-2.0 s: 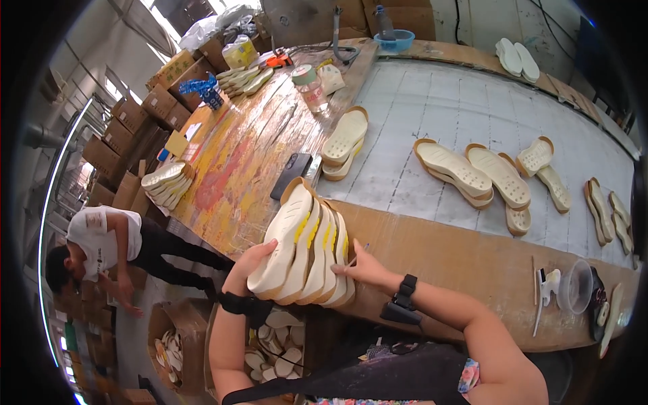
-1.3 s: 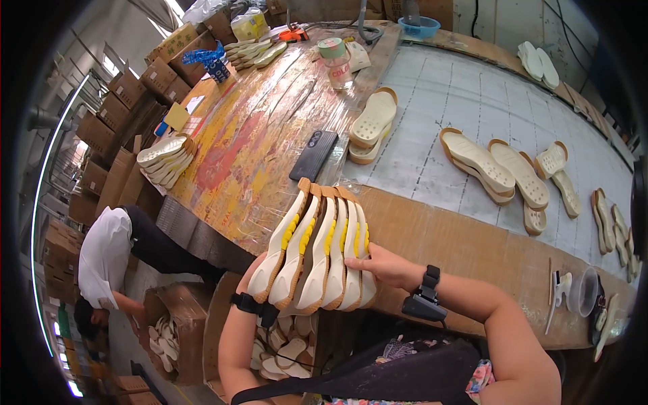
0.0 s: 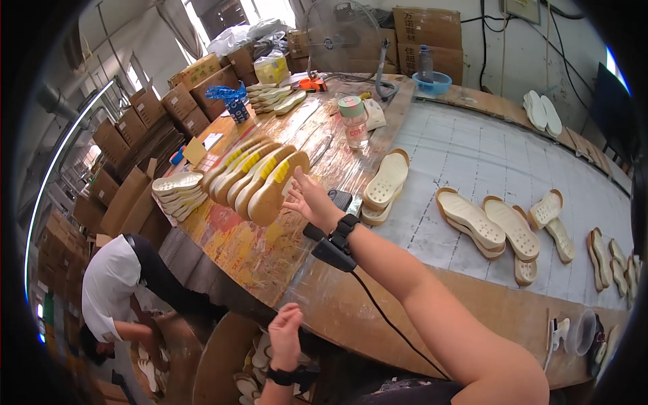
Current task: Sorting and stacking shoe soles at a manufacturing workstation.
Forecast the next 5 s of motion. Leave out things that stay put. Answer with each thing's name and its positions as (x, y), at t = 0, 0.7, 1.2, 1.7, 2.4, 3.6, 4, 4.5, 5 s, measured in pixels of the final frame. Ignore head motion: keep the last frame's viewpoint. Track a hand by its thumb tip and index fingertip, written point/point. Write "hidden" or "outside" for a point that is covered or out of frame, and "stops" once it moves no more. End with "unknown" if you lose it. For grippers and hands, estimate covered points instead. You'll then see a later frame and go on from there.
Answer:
pair of cream shoe soles: (386, 184) (384, 187) (411, 155) (463, 267) (451, 282) (383, 309) (394, 307) (395, 308) (419, 337)
pair of cream shoe soles: (513, 234) (513, 234) (513, 234) (513, 234) (513, 234) (513, 234) (503, 227) (493, 234) (486, 238)
left hand: (299, 315)/(297, 311) (347, 313)/(344, 311) (369, 310)/(370, 306) (455, 303)/(449, 278) (451, 297)/(424, 277) (379, 298)/(386, 294) (394, 301)/(392, 295) (403, 322)/(391, 300) (422, 330)/(404, 302)
right hand: (305, 168)/(290, 172) (384, 193)/(380, 196) (435, 159)/(420, 163) (487, 288)/(477, 273) (478, 297)/(468, 279) (592, 314)/(592, 303) (512, 233)/(511, 227) (494, 246)/(492, 241) (491, 245)/(483, 243)

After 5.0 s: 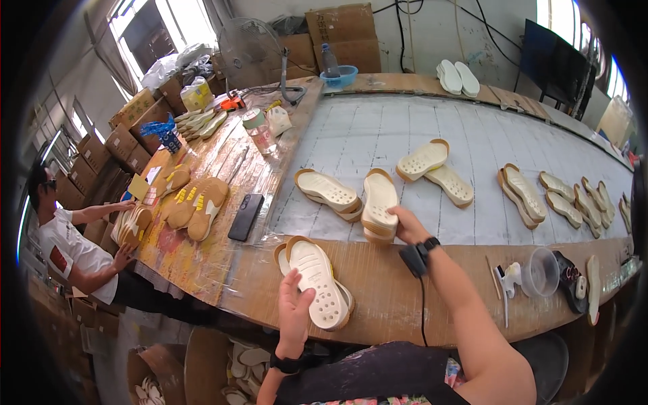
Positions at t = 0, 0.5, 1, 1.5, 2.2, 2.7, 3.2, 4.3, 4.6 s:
pair of cream shoe soles: (380, 205) (362, 246) (334, 255) (303, 280) (305, 279) (318, 272) (297, 269) stops
pair of cream shoe soles: (329, 193) (329, 193) (329, 193) (329, 193) (312, 193) (332, 202) (336, 230) (346, 285) (291, 282)
thin pen with blue tip: hidden hidden (400, 294) (369, 236) (352, 196) hidden hidden (407, 274) (355, 264)
left hand: (310, 290)/(293, 270) (344, 256)/(344, 240) (315, 268)/(342, 253) (295, 285)/(292, 272) (295, 291)/(285, 281) (310, 286)/(302, 269) (327, 267)/(317, 248) (321, 300)/(336, 282) (268, 276)/(282, 273)
right hand: (389, 209)/(383, 210) (388, 249)/(373, 239) (377, 320)/(377, 261) (368, 229)/(360, 232) (333, 202)/(340, 194) (372, 224)/(360, 223) (386, 273)/(375, 247) (372, 278)/(354, 246) (355, 266)/(347, 258)

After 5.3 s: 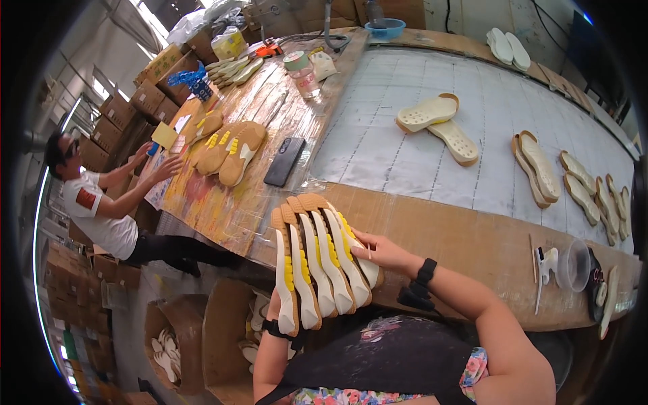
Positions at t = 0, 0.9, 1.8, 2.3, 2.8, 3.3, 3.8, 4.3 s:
pair of cream shoe soles: (354, 248) (399, 241) (421, 244) (421, 217) (410, 227) (403, 231) (460, 221) (346, 241)
pair of cream shoe soles: (325, 258) (364, 253) (389, 262) (397, 238) (397, 256) (392, 264) (430, 288) (302, 306)
pair of cream shoe soles: (294, 268) (334, 262) (358, 276) (365, 256) (380, 282) (375, 290) (386, 318) (278, 332)
thin pen with blue tip: (369, 251) hidden hidden hidden hidden hidden hidden (397, 286)
right hand: (353, 250)/(347, 231) (410, 256)/(411, 230) (431, 250)/(417, 236) (453, 231)/(428, 218) (447, 234)/(427, 224) (431, 253)/(418, 231) (438, 286)/(433, 247) (375, 310)/(362, 261)

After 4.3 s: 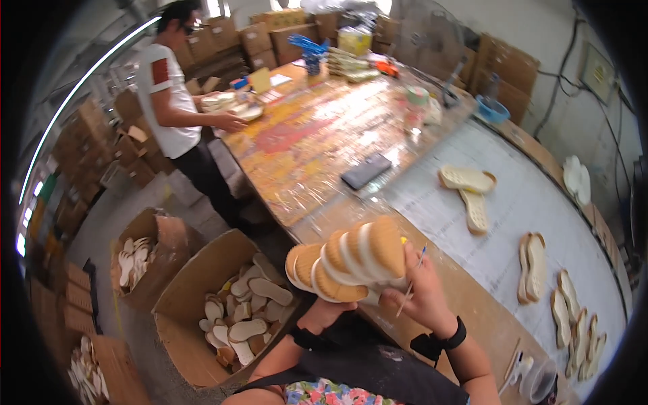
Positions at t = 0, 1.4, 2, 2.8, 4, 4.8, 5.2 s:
pair of cream shoe soles: (470, 192) (466, 194) (483, 247) (505, 280) (430, 339) stops
pair of cream shoe soles: (532, 267) (532, 267) (532, 267) (532, 267) (515, 256) (504, 248) (513, 258)
thin pen with blue tip: (411, 281) (484, 236) (470, 320) hidden hidden hidden hidden
left hand: (361, 308)/(358, 279) (437, 182)/(433, 183) (446, 294)/(454, 265) (454, 340)/(456, 292) (396, 311)/(397, 307) (400, 315)/(400, 303) (452, 306)/(450, 281)
right hand: (386, 293)/(399, 252) (469, 234)/(474, 231) (463, 305)/(485, 284) (496, 319)/(498, 298) (524, 274)/(523, 273) (504, 257)/(503, 256) (519, 292)/(509, 271)

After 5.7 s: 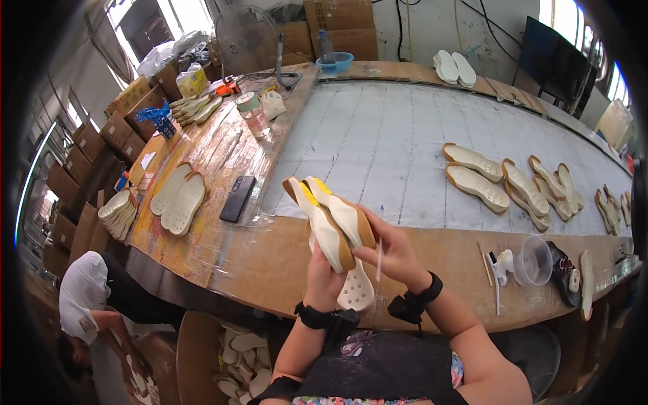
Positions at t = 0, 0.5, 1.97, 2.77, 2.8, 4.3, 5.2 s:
pair of cream shoe soles: (329, 223) (333, 246) (340, 251) (343, 255) stops
pair of cream shoe soles: (476, 176) (476, 176) (460, 157) (443, 161) (444, 160) (351, 213) (326, 214)
thin pen with blue tip: (380, 258) (395, 273) hidden hidden hidden (398, 259) (402, 287)
left hand: (323, 237)/(336, 224) (330, 280)/(324, 253) (332, 292)/(318, 270) (312, 284)/(291, 260) (314, 283)/(291, 256) (314, 222)/(329, 210) (292, 247)/(304, 224)
right hand: (357, 255)/(361, 209) (375, 283)/(372, 267) (485, 169)/(496, 174) (448, 176)/(447, 179) (447, 178)/(446, 180) (366, 266)/(369, 214) (375, 307)/(377, 244)

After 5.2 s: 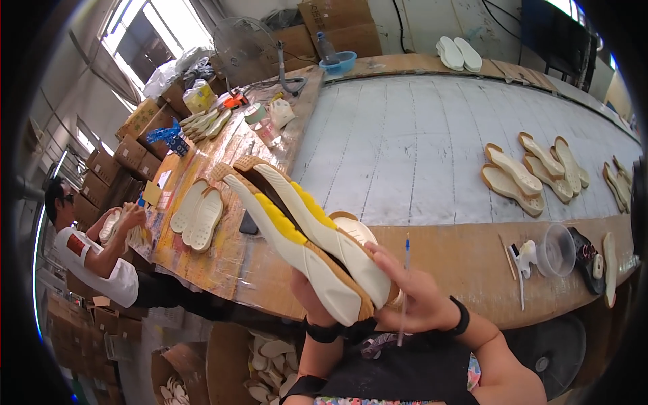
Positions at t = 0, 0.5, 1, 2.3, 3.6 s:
pair of cream shoe soles: (354, 231) hidden hidden (328, 289) hidden
pair of cream shoe soles: (307, 238) (330, 238) (340, 242) (296, 297) hidden
thin pen with blue tip: (404, 290) (413, 266) (415, 272) hidden (351, 226)
left hand: (301, 257)/(311, 234) (341, 267)/(336, 239) (351, 270)/(317, 229) (295, 301)/(307, 295) (323, 303)/(321, 298)
right hand: (381, 309)/(376, 251) (379, 277)/(373, 216) (371, 304)/(385, 214) (349, 282)/(351, 280) (342, 224)/(343, 229)

